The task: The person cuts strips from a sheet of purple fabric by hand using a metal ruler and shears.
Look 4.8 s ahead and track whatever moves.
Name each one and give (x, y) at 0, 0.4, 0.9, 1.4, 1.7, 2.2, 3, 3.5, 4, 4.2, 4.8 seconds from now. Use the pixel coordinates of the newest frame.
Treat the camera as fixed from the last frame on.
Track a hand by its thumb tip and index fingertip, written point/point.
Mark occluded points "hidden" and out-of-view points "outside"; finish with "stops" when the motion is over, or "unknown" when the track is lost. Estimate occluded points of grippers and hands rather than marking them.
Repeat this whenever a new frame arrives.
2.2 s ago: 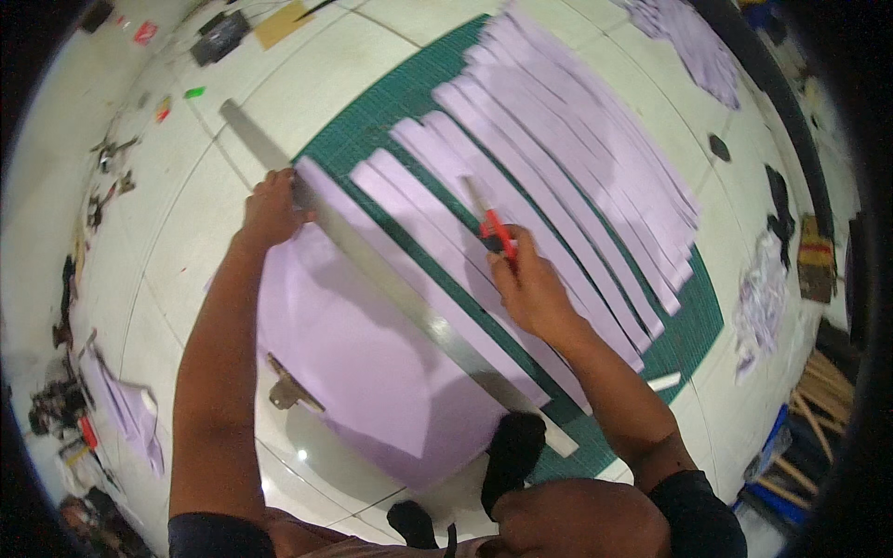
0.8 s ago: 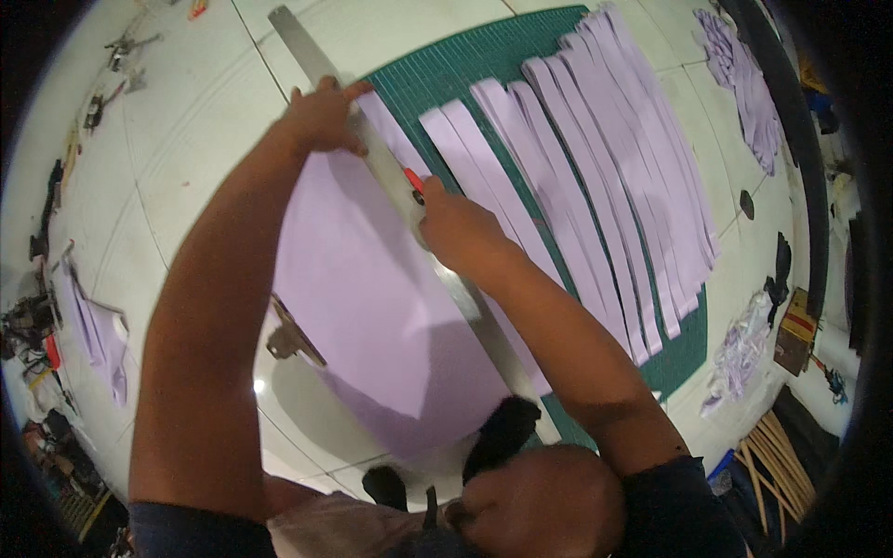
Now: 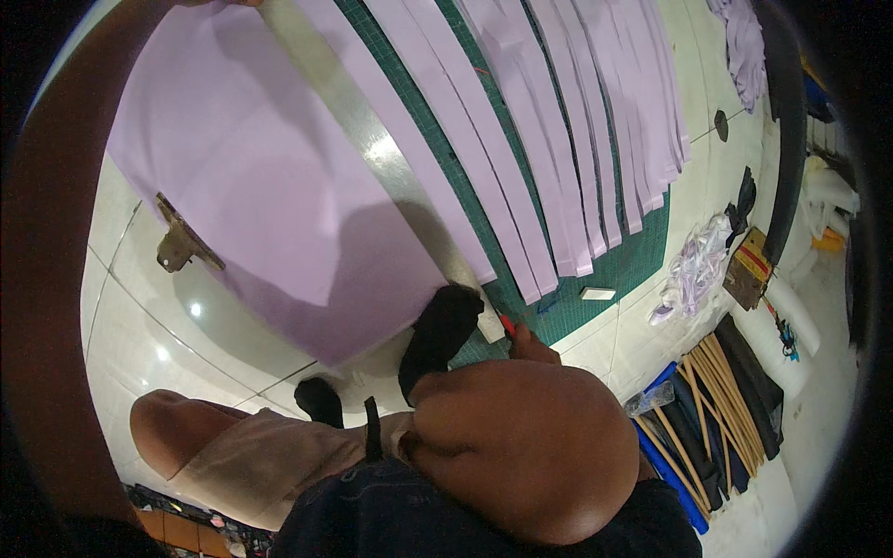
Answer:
red utility knife: (507, 325) (404, 94) outside outside (386, 125) (516, 335) outside outside (320, 33) (424, 172) (507, 249)
right hand: (512, 351)/(517, 336) (411, 139)/(427, 123) (271, 3)/outside outside (410, 168)/(418, 143) (522, 355)/(530, 339) (274, 1)/outside (280, 1)/outside (345, 69)/(351, 54) (446, 218)/(453, 196) (512, 285)/(522, 271)

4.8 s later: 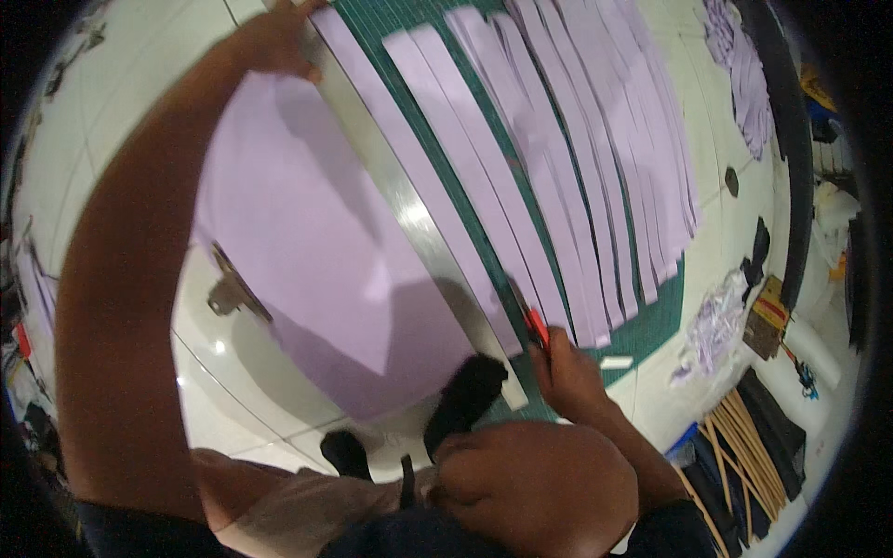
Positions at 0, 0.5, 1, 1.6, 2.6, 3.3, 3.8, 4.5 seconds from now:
red utility knife: (534, 322) (336, 43) (339, 33) (516, 363) (529, 332) (552, 331) (562, 372) (551, 403)
long metal ruler: (400, 195) (400, 195) (400, 195) (400, 195) (400, 195) (400, 195) (400, 195) (419, 209)
purple fabric strip: (426, 188) (426, 188) (426, 188) (426, 188) (430, 175) (443, 176) stops
purple fabric sheet: (318, 251) (318, 251) (318, 251) (318, 251) (318, 251) (318, 251) (318, 251) (348, 263)
left hand: (312, 80)/(332, 11) (317, 82)/outside (315, 80)/(340, 13) (314, 69)/(325, 9) (336, 3)/(320, 1) (296, 124)/(276, 74) (300, 117)/(297, 62) (304, 115)/(312, 58)
right hand: (537, 355)/(547, 343) (350, 80)/(365, 71) (342, 63)/(359, 60) (526, 387)/(532, 378) (507, 346)/(522, 335) (538, 343)/(554, 334) (547, 385)/(568, 373) (522, 413)/(548, 411)

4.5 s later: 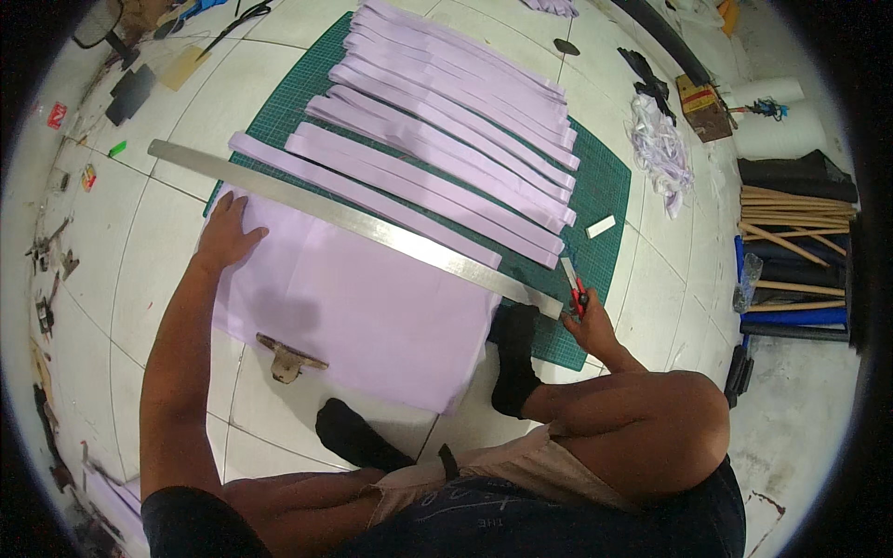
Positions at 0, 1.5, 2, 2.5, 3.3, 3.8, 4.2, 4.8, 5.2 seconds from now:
red utility knife: (576, 292) (541, 277) (549, 298) (550, 311) (556, 305) (623, 221) (633, 229) (533, 238) (532, 237)
long metal ruler: (366, 227) (340, 214) (347, 240) (362, 248) (376, 252) (387, 258) stops
small white measuring piece: (600, 226) (600, 226) (600, 226) (600, 226) (600, 226) (596, 232) (592, 234) (512, 266) (511, 266)
purple fabric sheet: (352, 300) (330, 296) (340, 313) stops
left hand: (260, 232)/(240, 196) (268, 237)/(245, 199) (261, 236)/(237, 204) (256, 233)/(234, 198) (261, 227)/(229, 192) (261, 233)/(225, 198) (257, 233)/(214, 194) stops
right hand: (564, 317)/(580, 300) (530, 312)/(541, 273) (528, 315)/(543, 301) (531, 330)/(551, 309) (545, 315)/(559, 302) (600, 219)/(606, 228) (606, 223)/(607, 224) (516, 250)/(520, 243) (516, 249)/(519, 242)

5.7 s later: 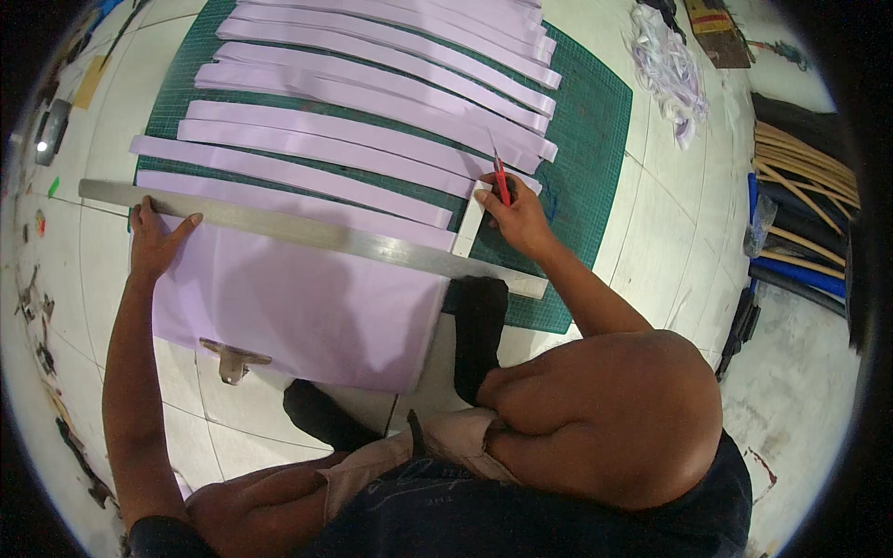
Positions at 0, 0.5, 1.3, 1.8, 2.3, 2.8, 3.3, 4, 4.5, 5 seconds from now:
red utility knife: (501, 179) (468, 118) (169, 96) (170, 99) (200, 47) (538, 168) (504, 186) (600, 191) (375, 70) (159, 198)
long metal ruler: (310, 233) (264, 226) (212, 205) (213, 203) (275, 226) stops
small white measuring piece: (472, 220) (399, 189) (146, 164) (142, 164) (128, 157) (488, 220) (469, 223) (559, 219) (513, 218) (513, 218)
left hand: (193, 221)/(141, 199) (207, 221)/(149, 200) (213, 217)/(153, 199) (215, 218)/(155, 198) (218, 216)/(158, 196) (201, 218)/(147, 195) (193, 221)/(141, 199) (184, 215)/(148, 204) (167, 212)/(136, 193) (178, 216)/(130, 187)
right hand: (477, 194)/(485, 182) (434, 150)/(447, 141) (168, 121)/(182, 105) (167, 124)/(181, 106) (182, 84)/(202, 72) (511, 181)/(518, 174) (483, 195)/(491, 182) (580, 191)/(578, 194) (368, 98)/(377, 78) (181, 208)/(185, 196)

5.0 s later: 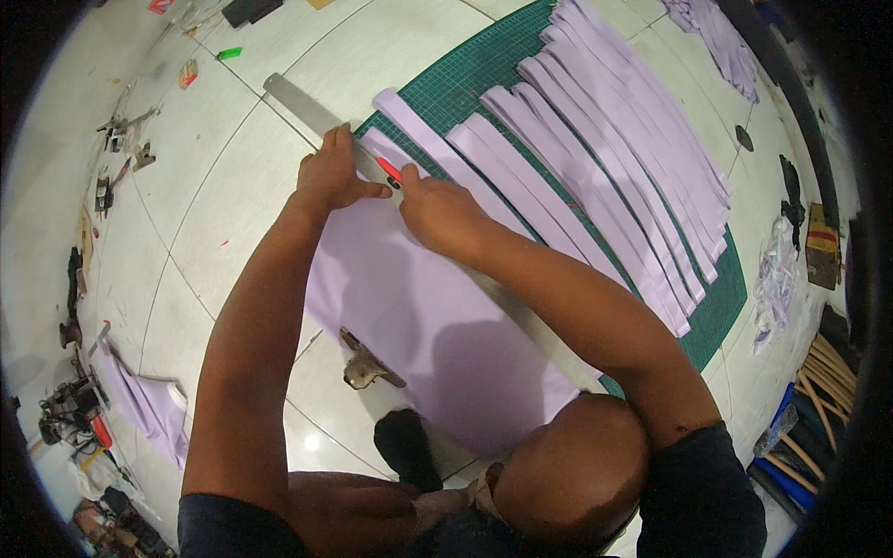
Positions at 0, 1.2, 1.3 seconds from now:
red utility knife: (389, 170) (575, 346) (582, 356)
left hand: (384, 195)/(343, 125) (359, 175)/(361, 118) (358, 175)/(360, 119)
right hand: (411, 199)/(418, 189) (593, 371)/(596, 364) (599, 381)/(602, 373)

